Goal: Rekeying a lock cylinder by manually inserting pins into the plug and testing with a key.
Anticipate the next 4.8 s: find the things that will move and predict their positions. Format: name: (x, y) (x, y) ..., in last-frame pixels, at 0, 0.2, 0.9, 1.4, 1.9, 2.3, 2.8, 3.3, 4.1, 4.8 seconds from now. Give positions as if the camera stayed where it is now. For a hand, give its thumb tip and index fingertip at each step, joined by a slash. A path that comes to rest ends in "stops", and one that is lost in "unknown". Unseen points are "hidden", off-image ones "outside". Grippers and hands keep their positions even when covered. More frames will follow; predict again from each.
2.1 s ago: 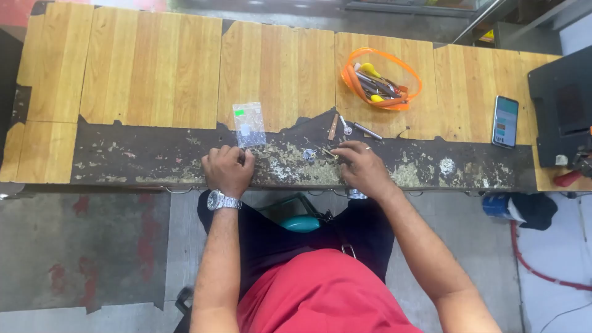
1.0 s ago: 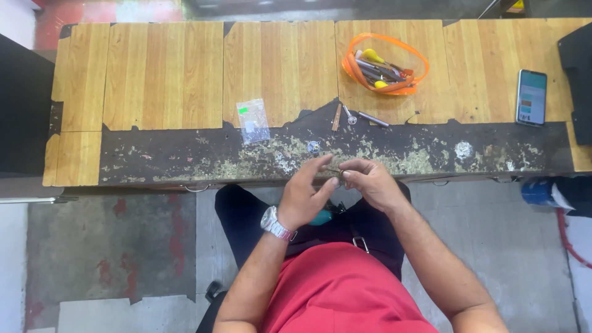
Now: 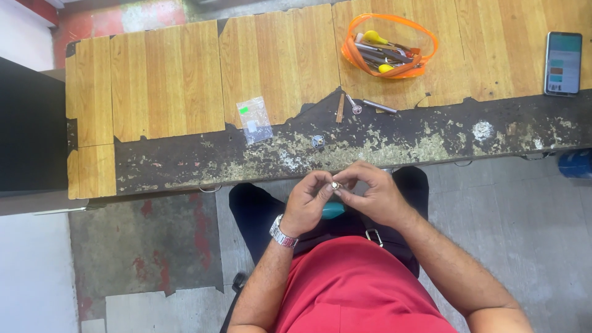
small brass lock plug with tailpiece: (335, 185) (334, 186) (338, 192) (334, 202) (333, 205) (332, 207) (333, 210) (338, 206) (334, 202) (333, 202)
left hand: (333, 184)/(335, 182) (337, 184)/(339, 182) (331, 186)/(340, 196) (331, 181)/(327, 201) (327, 182)/(324, 203) (326, 183)/(327, 206) (329, 194)/(333, 205) (337, 211)/(343, 202) (334, 204)/(339, 199) (333, 200)/(338, 200)
right hand: (336, 191)/(335, 177) (335, 191)/(334, 180) (336, 195)/(334, 187) (332, 204)/(331, 196) (332, 206)/(331, 200) (329, 209)/(331, 203) (331, 212)/(333, 206) (338, 209)/(337, 201) (335, 206)/(333, 198) (335, 207)/(331, 193)

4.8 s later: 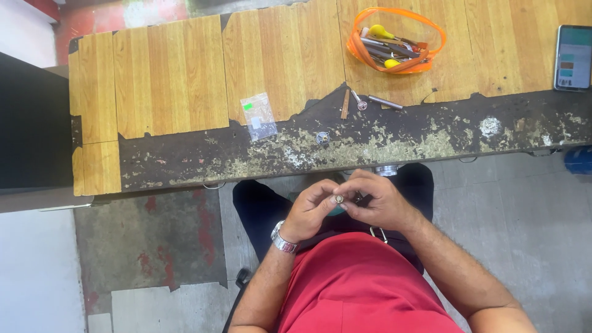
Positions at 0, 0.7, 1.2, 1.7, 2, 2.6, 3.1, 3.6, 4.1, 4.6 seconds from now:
small brass lock plug with tailpiece: (339, 199) (341, 186) (349, 189) (352, 198) (351, 191) (355, 191) (358, 193) (358, 193) (358, 195) (358, 200)
left hand: (339, 196)/(344, 197) (340, 185)/(345, 185) (350, 192)/(352, 186) (356, 206)/(353, 193) (353, 195)/(350, 184) (359, 197)/(352, 186) (360, 199)/(355, 187) (360, 200)/(352, 186) (360, 200)/(354, 188) (361, 206)/(354, 192)
right hand: (341, 203)/(337, 190) (348, 185)/(341, 175) (351, 191)/(344, 196) (354, 198)/(353, 202) (358, 193)/(348, 186) (358, 192)/(354, 189) (355, 192)/(351, 191) (359, 193)/(352, 189) (360, 189)/(355, 190) (357, 197)/(355, 196)

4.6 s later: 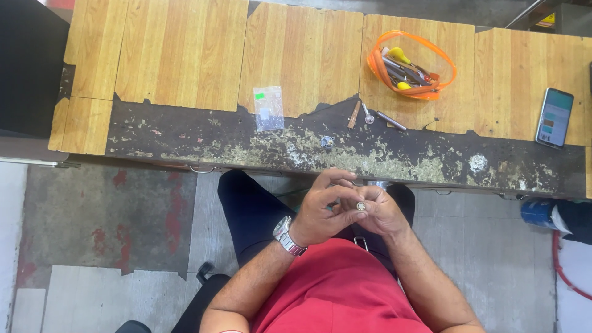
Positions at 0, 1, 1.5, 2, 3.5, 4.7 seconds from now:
small brass lock plug with tailpiece: (360, 206) (355, 210) (355, 209) (355, 209) (368, 171) (360, 187)
left hand: (363, 212)/(359, 198) (363, 219)/(353, 205) (359, 217)/(351, 205) (360, 216)/(352, 204) (330, 148)/(320, 142) (349, 184)/(358, 184)
right hand: (358, 204)/(356, 202) (353, 212)/(351, 208) (350, 213)/(349, 206) (351, 210)/(350, 205) (366, 169)/(366, 165) (366, 185)/(367, 185)

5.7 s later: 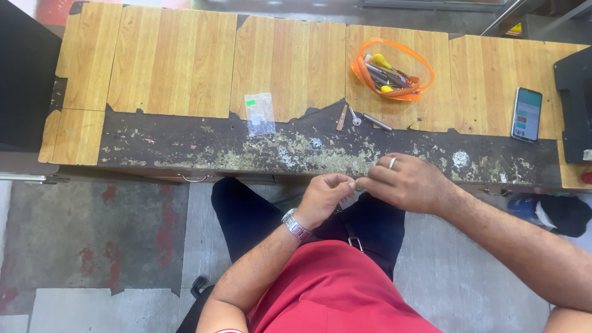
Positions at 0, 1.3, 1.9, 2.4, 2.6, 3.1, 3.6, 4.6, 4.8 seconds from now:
small brass lock plug with tailpiece: (356, 186) (343, 177) (345, 182) (348, 182) (348, 184) (347, 185) (352, 186) (344, 200) (344, 204)
left hand: (355, 185)/(357, 184) (336, 179)/(338, 178) (340, 183)/(341, 180) (342, 186)/(344, 182) (344, 187)/(346, 183) (344, 188)/(346, 184) (348, 189)/(350, 186) (344, 197)/(343, 203) (341, 201)/(340, 208)
right hand: (364, 186)/(363, 183) (351, 180)/(354, 175) (348, 189)/(356, 179) (351, 186)/(357, 186) (348, 188)/(356, 188) (358, 187)/(360, 176) (360, 189)/(357, 186) (352, 201)/(349, 198) (349, 204)/(345, 198)

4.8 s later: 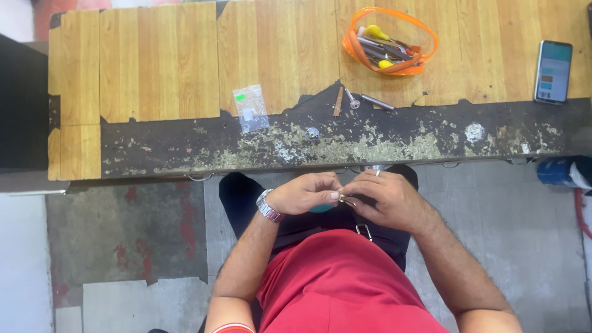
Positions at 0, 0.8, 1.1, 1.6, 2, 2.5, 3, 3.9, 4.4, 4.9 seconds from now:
small brass lock plug with tailpiece: (342, 198) (337, 202) (341, 194) (340, 183) (338, 182) (336, 182) (338, 185) (339, 187) stops
left hand: (339, 195)/(340, 202) (337, 200)/(339, 210) (339, 197)/(342, 194) (342, 188)/(345, 185) (340, 185)/(344, 184) (336, 184)/(341, 185) (337, 187)/(342, 189) (336, 190)/(339, 189) (333, 189)/(336, 190) (334, 191)/(337, 194)
right hand: (346, 199)/(342, 193) (342, 206)/(337, 204) (341, 197)/(340, 194) (340, 187)/(342, 184) (338, 184)/(341, 182) (339, 183)/(340, 181) (344, 184)/(343, 184) (335, 198)/(354, 184) (337, 194)/(347, 185) (345, 193)/(345, 193)

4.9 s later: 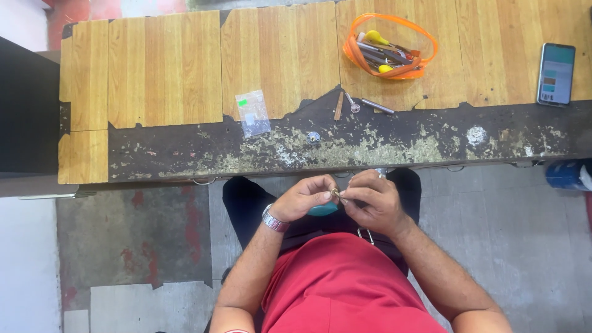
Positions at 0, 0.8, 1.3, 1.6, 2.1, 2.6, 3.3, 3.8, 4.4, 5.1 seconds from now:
small brass lock plug with tailpiece: (335, 192) (337, 196) (334, 188) (335, 186) (335, 188) (334, 190) (339, 187) (333, 177) (321, 139) (311, 139)
left hand: (333, 194)/(336, 196) (334, 197)/(339, 201) (335, 190)/(337, 190) (335, 190)/(337, 188) (335, 191)/(338, 191) (335, 192)/(337, 190) (340, 194)/(344, 184) (331, 181)/(333, 167) (312, 146)/(295, 132) (310, 146)/(303, 135)
right hand: (343, 195)/(343, 195) (346, 198)/(342, 194) (336, 192)/(342, 186) (335, 189)/(341, 185) (335, 189)/(340, 186) (337, 191)/(340, 188) (342, 188)/(343, 185) (337, 178)/(337, 175) (324, 138)/(324, 133) (320, 137)/(319, 134)

